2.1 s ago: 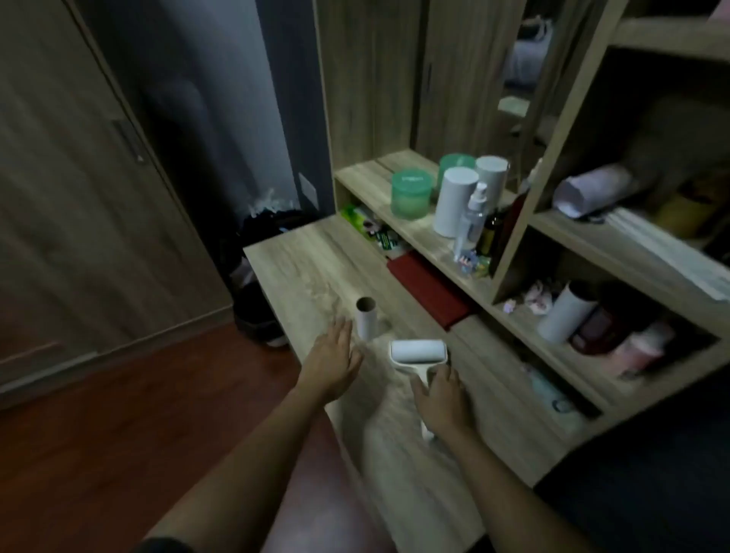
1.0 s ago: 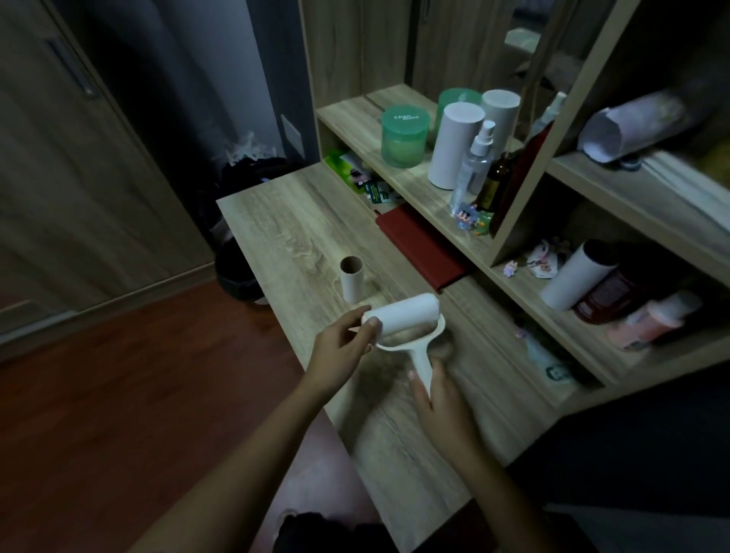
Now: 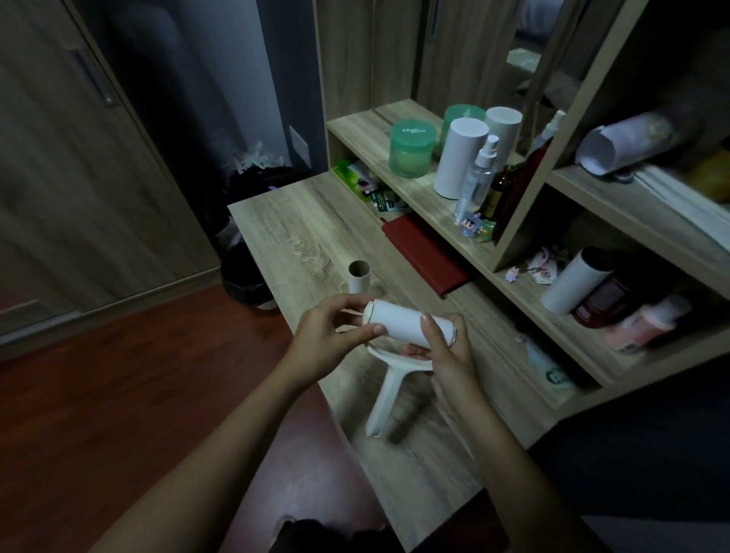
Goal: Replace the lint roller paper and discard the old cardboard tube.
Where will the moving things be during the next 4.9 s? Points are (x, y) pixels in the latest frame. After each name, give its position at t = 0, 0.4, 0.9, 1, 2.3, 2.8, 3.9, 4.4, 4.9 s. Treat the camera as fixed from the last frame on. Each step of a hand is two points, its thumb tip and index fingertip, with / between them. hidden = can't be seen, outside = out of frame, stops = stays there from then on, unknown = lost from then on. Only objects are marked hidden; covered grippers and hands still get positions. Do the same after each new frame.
white lint roller handle: (398, 368) (400, 375) (401, 374) (397, 376) (405, 349) (401, 355) (417, 352) (425, 379) (420, 382)
used white lint roll tube: (408, 324) (410, 324) (402, 321) (398, 324) (377, 308) (374, 311) (362, 314) (352, 298) (364, 298)
round white end cap: hidden hidden hidden hidden (414, 286) (409, 291) (391, 287) (376, 272) (391, 274)
left hand: (383, 330)/(375, 305) (384, 326)/(368, 317) (381, 319)/(375, 279) (388, 323)/(383, 293) (369, 308)/(369, 304) (369, 310)/(363, 306) (362, 314)/(366, 297) (351, 299)/(354, 284) (364, 299)/(363, 286)
right hand: (423, 317)/(426, 313) (425, 315)/(428, 314) (409, 316)/(419, 311) (402, 317)/(412, 311) (396, 294)/(401, 275) (417, 289)/(401, 278) (409, 283)/(393, 272) (426, 329)/(417, 330) (428, 331)/(435, 331)

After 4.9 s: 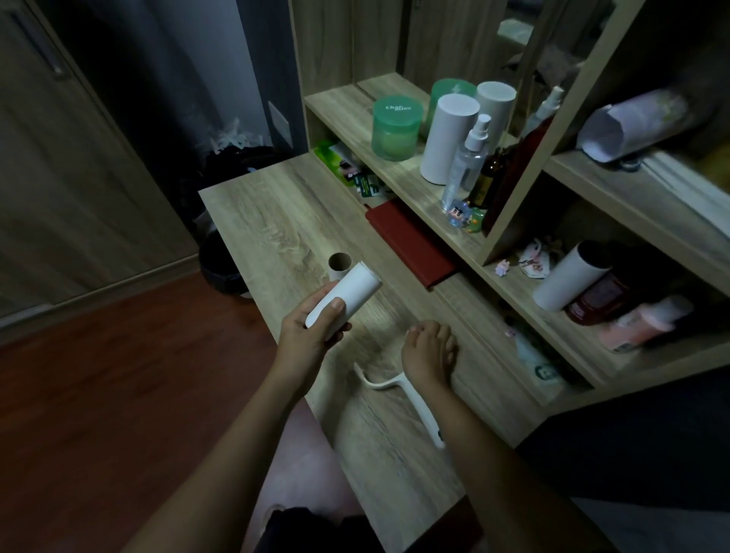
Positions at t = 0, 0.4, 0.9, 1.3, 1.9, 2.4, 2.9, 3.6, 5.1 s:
used white lint roll tube: (343, 298) (350, 311) (322, 311) (321, 313) (389, 310) (393, 304) (408, 301) (388, 261) hidden
round white end cap: (372, 273) (384, 297) (378, 307) (377, 316) stops
round white end cap: hidden hidden hidden hidden (354, 294) (359, 277) (348, 326) stops
left hand: (342, 301)/(343, 283) (349, 311)/(355, 294) (320, 308)/(321, 293) (323, 309)/(324, 293) (372, 303)/(374, 288) (364, 284)/(369, 262) (356, 336)/(346, 313) (321, 293)/(318, 282) (203, 275)/(202, 262)
right hand: (414, 327)/(421, 326) (382, 301)/(373, 281) (371, 318)/(369, 292) (373, 314)/(372, 291) (407, 324)/(405, 299) (398, 319)/(403, 299) (421, 321)/(420, 300) (384, 279)/(392, 264) (223, 266)/(236, 259)

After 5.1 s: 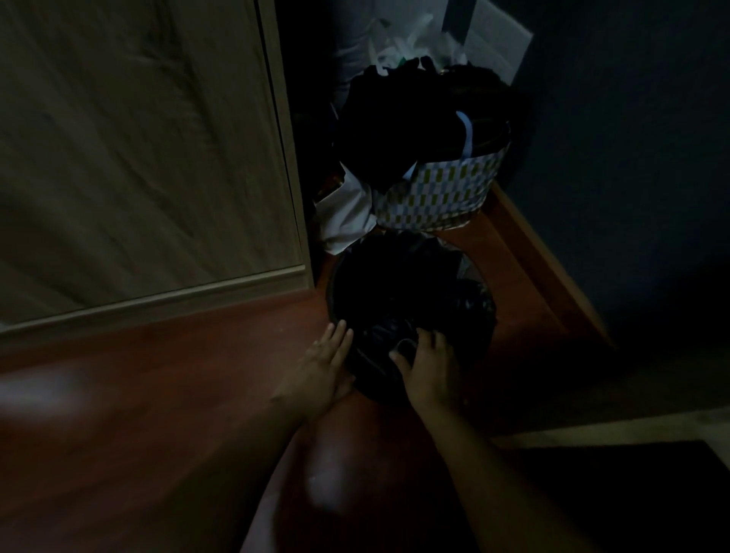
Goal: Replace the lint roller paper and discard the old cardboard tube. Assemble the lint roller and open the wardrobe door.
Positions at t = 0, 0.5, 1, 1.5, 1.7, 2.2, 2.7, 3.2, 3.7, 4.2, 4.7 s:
left hand: (355, 373)/(343, 322) (311, 232)/(299, 42) unknown

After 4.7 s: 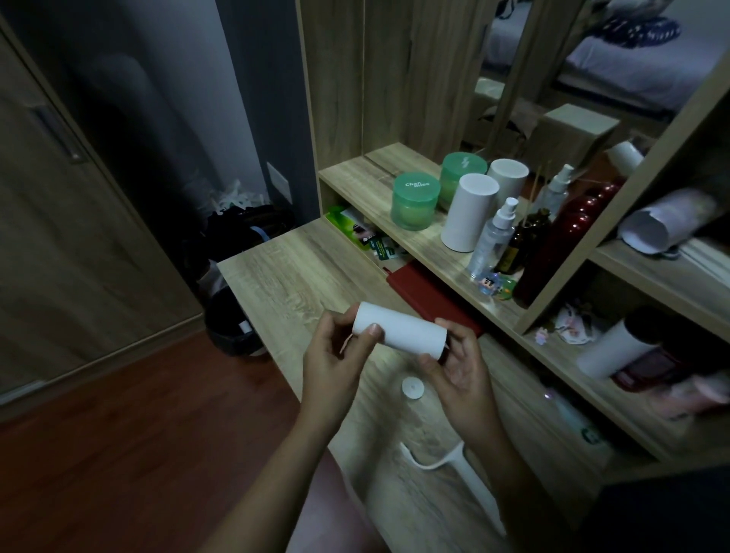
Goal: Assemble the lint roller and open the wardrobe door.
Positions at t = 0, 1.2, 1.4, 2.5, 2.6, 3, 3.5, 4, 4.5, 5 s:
white lint roller handle: (456, 457) (456, 457) (456, 457) (456, 457) (456, 457) (456, 457) (456, 457) (460, 451) (463, 369) (452, 353)
new white lint roll: (400, 331) (356, 324) (359, 329) (386, 324) (387, 323) (385, 332) (402, 335) (418, 334) (387, 328) (395, 327)
round white end cap: (413, 388) (412, 330) (408, 321) (419, 310) (420, 308) (415, 325) (420, 306) (422, 292) (384, 289) (397, 286)
round white end cap: (357, 318) (320, 330) (323, 330) hidden hidden hidden hidden hidden hidden (395, 370)
left hand: (371, 328)/(369, 326) (334, 332)/(331, 311) (337, 335)/(333, 313) (367, 337)/(359, 315) (366, 334)/(360, 314) (358, 340)/(357, 318) (406, 361)/(386, 344) (417, 348)/(426, 348) (396, 338)/(395, 339) (399, 337)/(405, 329)
right hand: (420, 358)/(435, 325) (409, 346)/(425, 311) (401, 341)/(412, 302) (404, 330)/(419, 291) (404, 326)/(422, 288) (404, 338)/(413, 305) (414, 337)/(440, 286) (447, 432)/(465, 452) (462, 335)/(453, 353) (451, 310)/(450, 335)

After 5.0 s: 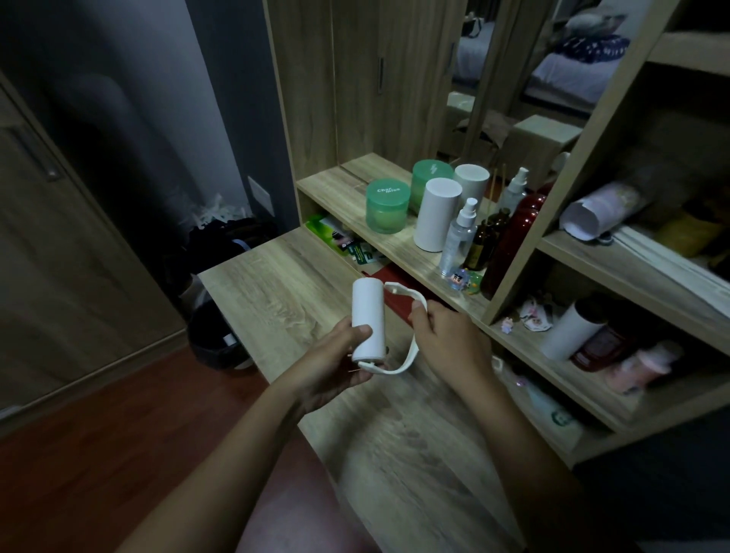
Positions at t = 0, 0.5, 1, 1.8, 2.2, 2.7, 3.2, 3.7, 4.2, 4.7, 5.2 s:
white lint roller handle: (416, 336) (410, 337) (398, 335) (376, 334) (375, 331) (373, 325) (367, 324) (364, 327) (359, 335) (360, 327) (353, 331)
new white lint roll: (367, 319) (362, 320) (355, 321) (342, 319) (345, 318) (347, 308) (339, 302) (336, 300) (333, 304) (328, 297) (325, 301)
round white end cap: (367, 280) (360, 278) (351, 280) (346, 276) (350, 278) (356, 267) (349, 259) (350, 258) (349, 265) (347, 257) (344, 260)
left hand: (371, 329)/(377, 321) (363, 327)/(354, 279) (373, 300)/(352, 276) (365, 310)/(353, 274) (368, 312)/(351, 279) (371, 299)/(353, 274) (362, 289)/(346, 264) (361, 290)/(349, 259) (356, 297)/(349, 261) (354, 287)/(348, 244) (349, 294)/(344, 250)
right hand: (417, 301)/(419, 324) (411, 295)/(416, 316) (405, 293)/(408, 312) (389, 289)/(386, 308) (382, 287)/(377, 302) (383, 285)/(372, 305) (378, 283)/(368, 302) (375, 286)/(358, 257) (373, 286)/(354, 260) (373, 283)/(358, 252) (371, 289)/(357, 258)

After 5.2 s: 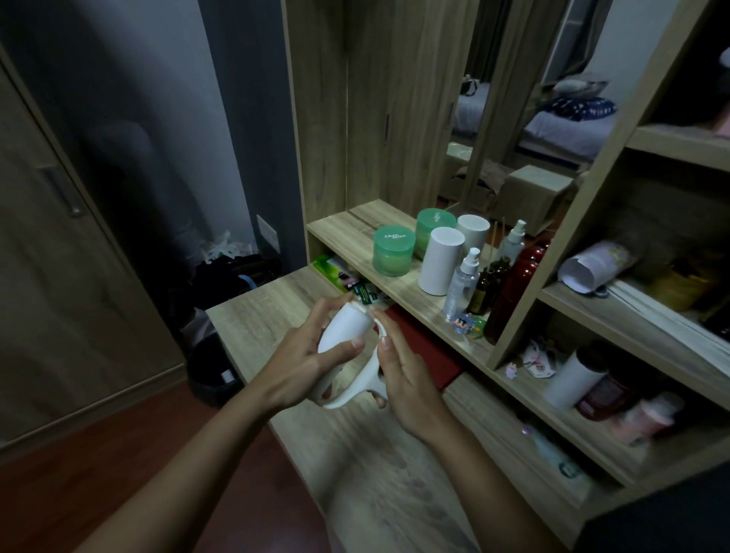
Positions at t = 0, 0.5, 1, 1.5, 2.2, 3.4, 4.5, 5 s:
white lint roller handle: (371, 377) (363, 369) (383, 371) (337, 397) outside (100, 170) outside outside
new white lint roll: (340, 345) (338, 337) (352, 336) (299, 355) outside (92, 154) outside outside
round white end cap: (359, 307) (360, 301) (389, 302) (346, 316) outside (112, 145) outside outside
round white end cap: hidden hidden hidden (248, 398) hidden (68, 161) outside outside
wooden sliding wardrobe door: (63, 279) (63, 279) (63, 279) (63, 279) (63, 279) outside hidden hidden
left hand: (363, 339)/(359, 297) (365, 332)/(354, 289) (365, 325)/(347, 299) (243, 313)/(227, 295) outside (55, 213)/(55, 210) unknown
right hand: (383, 334)/(371, 304) (367, 363)/(355, 349) (387, 373)/(381, 402) (333, 409)/(329, 438) outside (100, 165)/(100, 188) outside outside

